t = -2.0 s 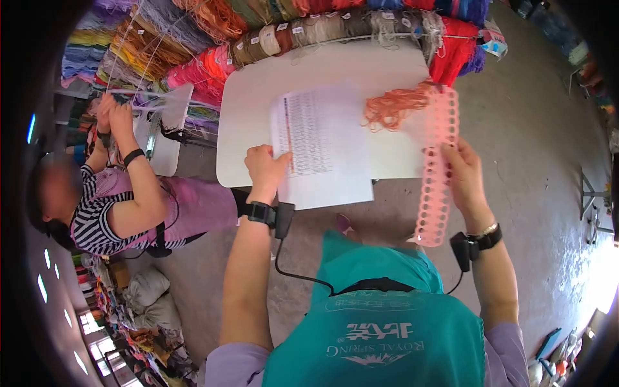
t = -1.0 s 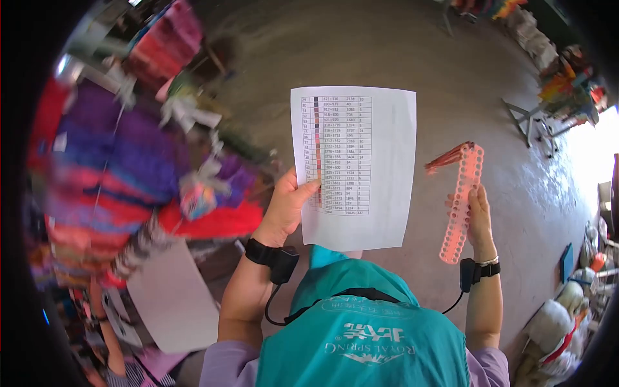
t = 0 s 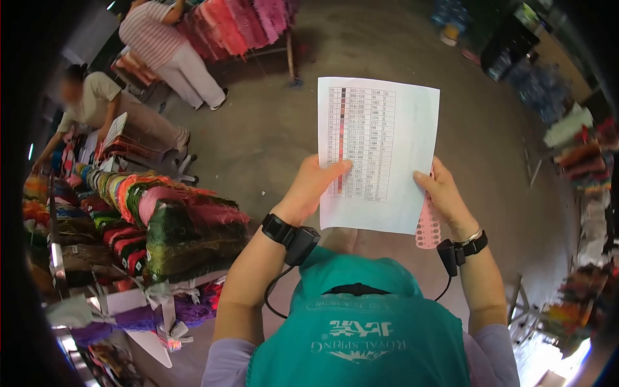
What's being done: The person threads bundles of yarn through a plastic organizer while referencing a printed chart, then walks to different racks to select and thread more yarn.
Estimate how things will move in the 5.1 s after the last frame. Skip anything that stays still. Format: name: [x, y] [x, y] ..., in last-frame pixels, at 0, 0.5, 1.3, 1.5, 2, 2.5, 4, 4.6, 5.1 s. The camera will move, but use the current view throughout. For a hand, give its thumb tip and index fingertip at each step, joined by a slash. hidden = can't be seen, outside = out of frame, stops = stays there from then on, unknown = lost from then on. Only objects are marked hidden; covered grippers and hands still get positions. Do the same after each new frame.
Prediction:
printed paper color chart: [375, 155] [268, 61] [130, 125] [115, 151] [123, 215] stops
pink perforated yarn organizer with threads: [428, 215] [326, 64] [123, 71] [89, 100] [104, 197] [115, 210] [109, 205] [106, 197] [96, 197]
pink yarn strand: hidden hidden hidden hidden hidden hidden [111, 234] [86, 197] [69, 162]
left hand: [349, 163]/[354, 158] [248, 68]/[253, 70] [129, 134]/[131, 138] [116, 159]/[117, 163] [131, 223]/[134, 228] [133, 222]/[139, 232] [120, 223]/[116, 236] [98, 216]/[95, 225] [75, 158]/[74, 171]
right hand: [416, 173]/[412, 155] [309, 52]/[306, 53] [118, 71]/[114, 75] [84, 101]/[79, 105] [113, 211]/[111, 227] [124, 218]/[124, 229] [109, 238]/[109, 236] [52, 102]/[54, 105] [67, 157]/[69, 159]

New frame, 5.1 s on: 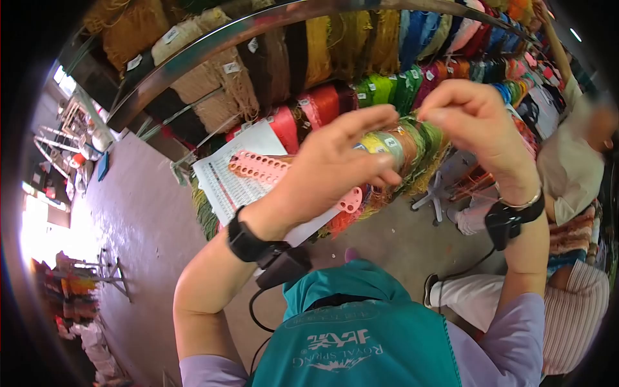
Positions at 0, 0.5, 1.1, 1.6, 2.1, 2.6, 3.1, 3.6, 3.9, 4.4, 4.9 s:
pink perforated yarn organizer with threads: [285, 174] [285, 174] [287, 179] [289, 175] [290, 175] [286, 185] [289, 187] [291, 188] [293, 190] [289, 182] [387, 125]
pink yarn strand: [411, 118] [329, 191] [243, 158] [242, 159] [237, 167] [231, 173] [235, 163] [243, 164] [241, 166] [242, 174] [266, 180]
left hand: [388, 156]/[389, 117] [325, 187]/[334, 190] [236, 180]/[244, 177] [242, 169]/[248, 163] [240, 168]/[246, 173] [228, 173]/[235, 176] [238, 165]/[246, 174] [241, 168]/[242, 170] [247, 173]/[247, 175] [233, 175]/[238, 179] [159, 273]/[167, 291]
right hand: [432, 116]/[425, 118] [318, 219]/[273, 152] [248, 157]/[250, 158] [246, 158]/[247, 159] [240, 164]/[243, 165] [232, 173]/[245, 170] [231, 156]/[238, 159] [234, 154]/[241, 157] [236, 162]/[236, 156] [265, 152]/[268, 155] [387, 82]/[381, 80]

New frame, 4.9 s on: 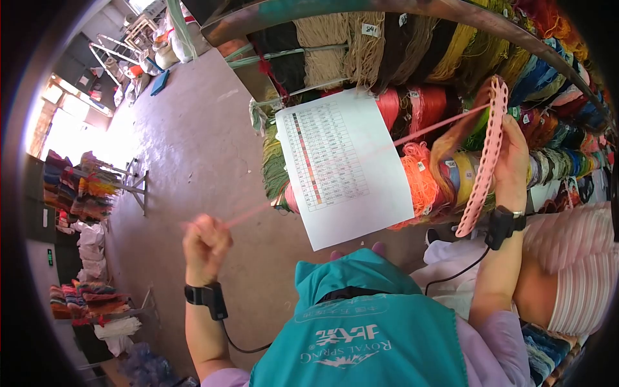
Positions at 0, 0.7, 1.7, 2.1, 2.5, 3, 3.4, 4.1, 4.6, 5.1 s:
printed paper color chart: [343, 166] [343, 166] [343, 166] [346, 174] [346, 165] [363, 163] [462, 268] outside outside outside
pink perforated yarn organizer with threads: [488, 157] [490, 188] [440, 180] [414, 185] [420, 187] [434, 216] [463, 334] outside outside outside
pink yarn strand: [358, 160] [403, 187] [374, 212] [369, 220] [375, 222] [375, 231] [419, 314] outside outside hidden
left hand: [202, 217]/[203, 238] [322, 224]/[333, 225] [298, 185]/[297, 169] [308, 170]/[311, 167] [312, 165]/[313, 159] [330, 175]/[330, 156] [439, 263]/[448, 242] outside outside outside
right hand: [506, 118]/[501, 113] [507, 148]/[500, 143] [444, 132]/[441, 136] [409, 137]/[409, 146] [417, 138]/[417, 147] [448, 173]/[445, 181] [492, 321]/[485, 325] outside outside outside

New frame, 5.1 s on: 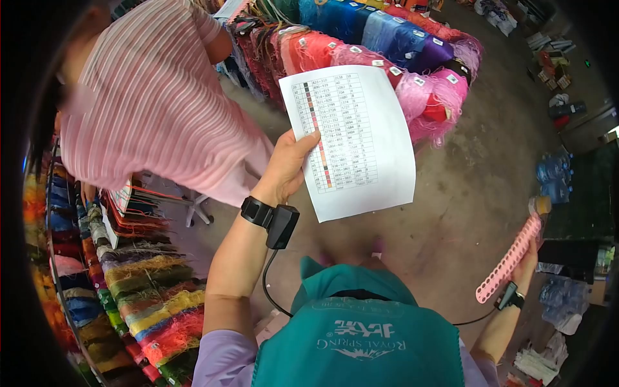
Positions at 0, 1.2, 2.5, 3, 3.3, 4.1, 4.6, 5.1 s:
printed paper color chart: [350, 141] [522, 143] [470, 15] outside outside outside outside outside
pink perforated yarn organizer with threads: [511, 258] [534, 179] [497, 56] outside outside outside outside outside
left hand: [318, 133]/[326, 127] [524, 131]/[522, 129] [469, 7]/[466, 6] outside outside outside outside outside
right hand: [531, 237]/[525, 232] [546, 153]/[542, 145] [486, 35]/[483, 34] outside outside outside outside outside

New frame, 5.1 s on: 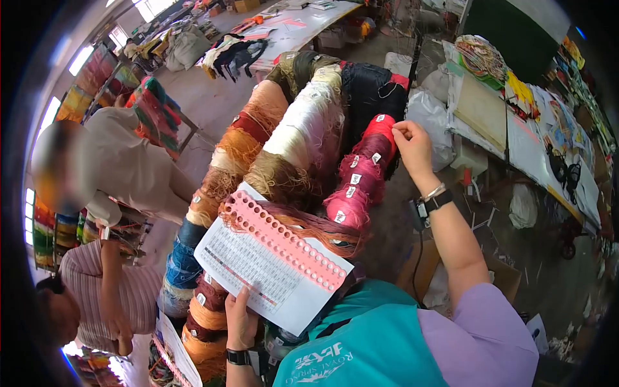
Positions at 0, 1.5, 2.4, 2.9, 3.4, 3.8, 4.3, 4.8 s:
red yarn strand: [392, 131] [391, 128] [401, 114] [424, 70] [248, 262] [268, 282] [239, 253] [235, 221]
left hand: [245, 289]/[250, 280] [237, 313]/[244, 305] [239, 316]/[244, 311] [198, 311]/[205, 306] [254, 287]/[249, 253] [267, 285]/[279, 283] [237, 252]/[247, 252] [234, 239]/[240, 230]
right hand: [396, 130]/[397, 129] [396, 126]/[395, 126] [418, 98]/[416, 99] unknown

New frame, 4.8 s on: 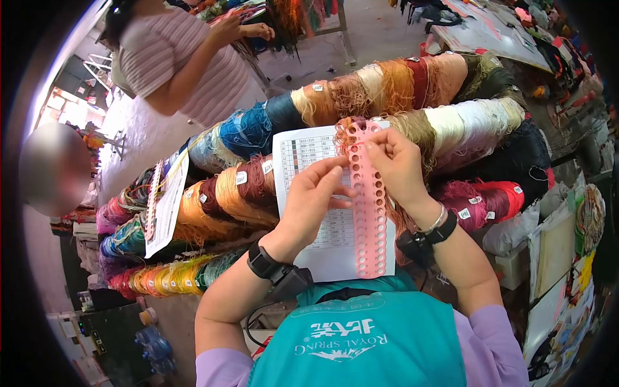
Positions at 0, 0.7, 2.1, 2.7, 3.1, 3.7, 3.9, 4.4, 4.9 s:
pink perforated yarn organizer with threads: [368, 198] [369, 199] [367, 202] [366, 204] [367, 205] [368, 201] [368, 202] [376, 182] [370, 190]
red yarn strand: [356, 151] [355, 151] [350, 146] [296, 154] [230, 149] [285, 153] [286, 154] [279, 140] [280, 150]
left hand: [340, 167]/[350, 161] [352, 155]/[355, 146] [346, 147]/[353, 160] [242, 148]/[238, 165] [137, 145]/[145, 139] [293, 213]/[300, 207] [300, 214]/[310, 209] [294, 208]/[306, 202] [293, 211]/[304, 205]
right hand: [367, 149]/[367, 149] [369, 151]/[369, 148] [348, 140]/[356, 144] [351, 155]/[357, 136] [348, 162]/[353, 137] [353, 226]/[375, 175] [354, 224]/[372, 177] [357, 202]/[377, 151] [355, 212]/[375, 167]

